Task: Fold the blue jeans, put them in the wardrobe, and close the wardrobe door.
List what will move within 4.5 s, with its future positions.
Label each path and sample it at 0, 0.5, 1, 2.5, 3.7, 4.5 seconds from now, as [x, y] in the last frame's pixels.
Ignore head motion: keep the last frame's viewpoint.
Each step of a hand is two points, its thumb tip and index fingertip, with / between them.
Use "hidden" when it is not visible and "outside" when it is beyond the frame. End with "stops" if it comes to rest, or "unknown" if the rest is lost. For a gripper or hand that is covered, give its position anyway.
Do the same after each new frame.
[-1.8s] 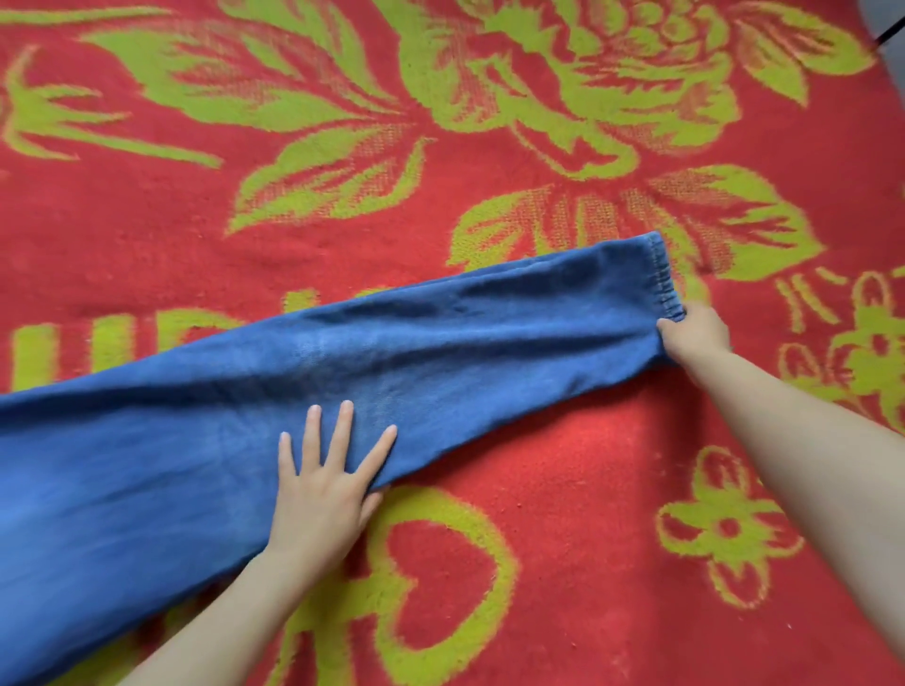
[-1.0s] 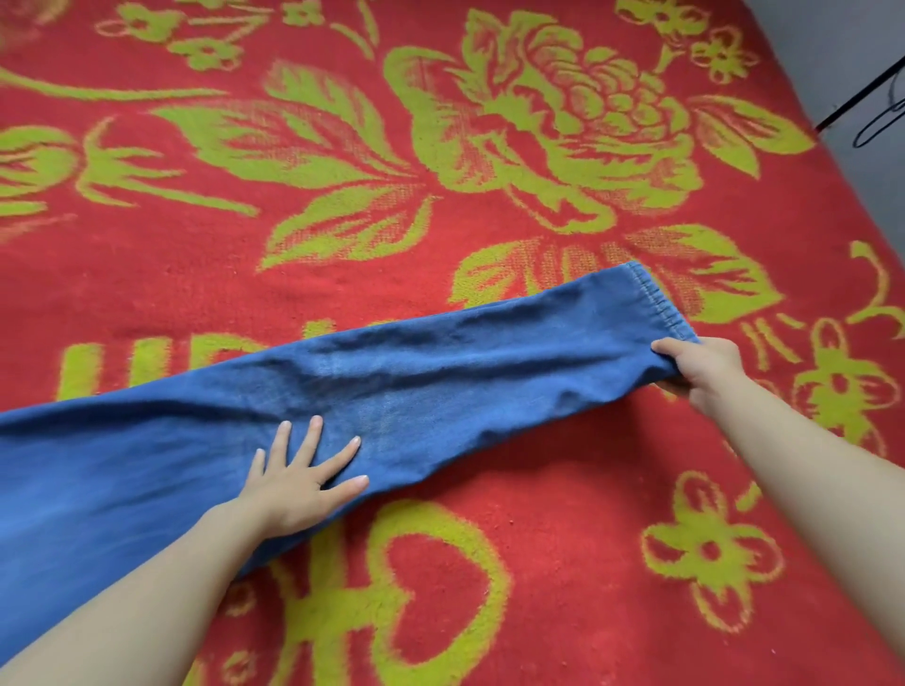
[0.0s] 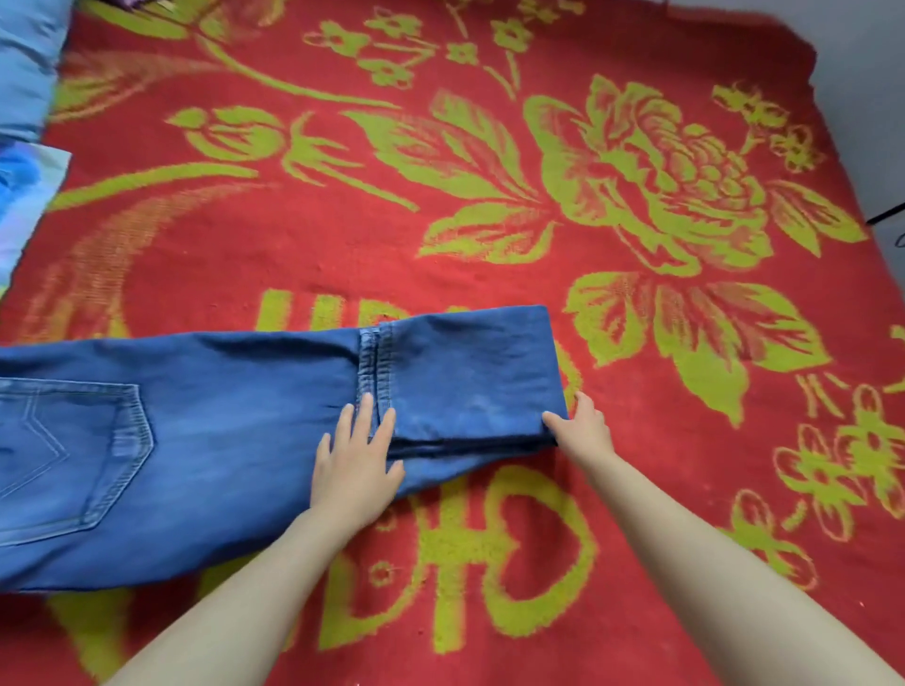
blue jeans: [269, 431] [268, 438] [129, 450] [106, 481] [230, 536] outside
left hand: [400, 453]/[388, 398] [440, 501]/[402, 429] [334, 554]/[328, 514] outside outside unknown
right hand: [545, 415]/[573, 395] [560, 388]/[573, 392] [143, 450]/[183, 392] [117, 653]/[2, 616] outside unknown

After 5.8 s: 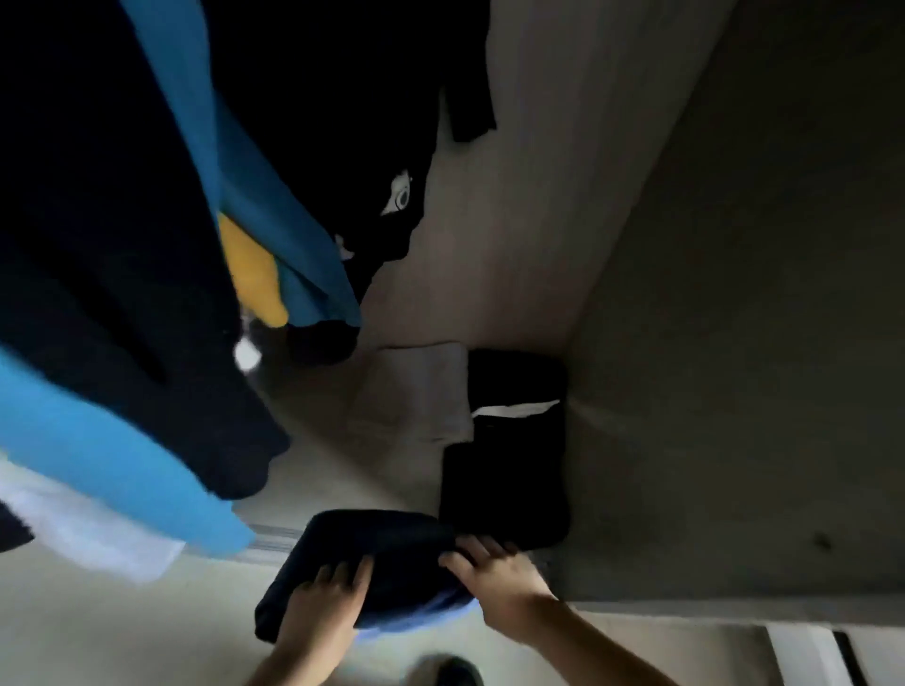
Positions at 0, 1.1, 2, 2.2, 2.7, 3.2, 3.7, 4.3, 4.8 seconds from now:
blue jeans: [389, 569] [482, 467] [482, 467] [482, 467] hidden hidden hidden hidden hidden
left hand: [331, 671]/[363, 581] [394, 534]/[419, 470] outside unknown
right hand: [487, 605]/[439, 557] [531, 544]/[534, 478] unknown

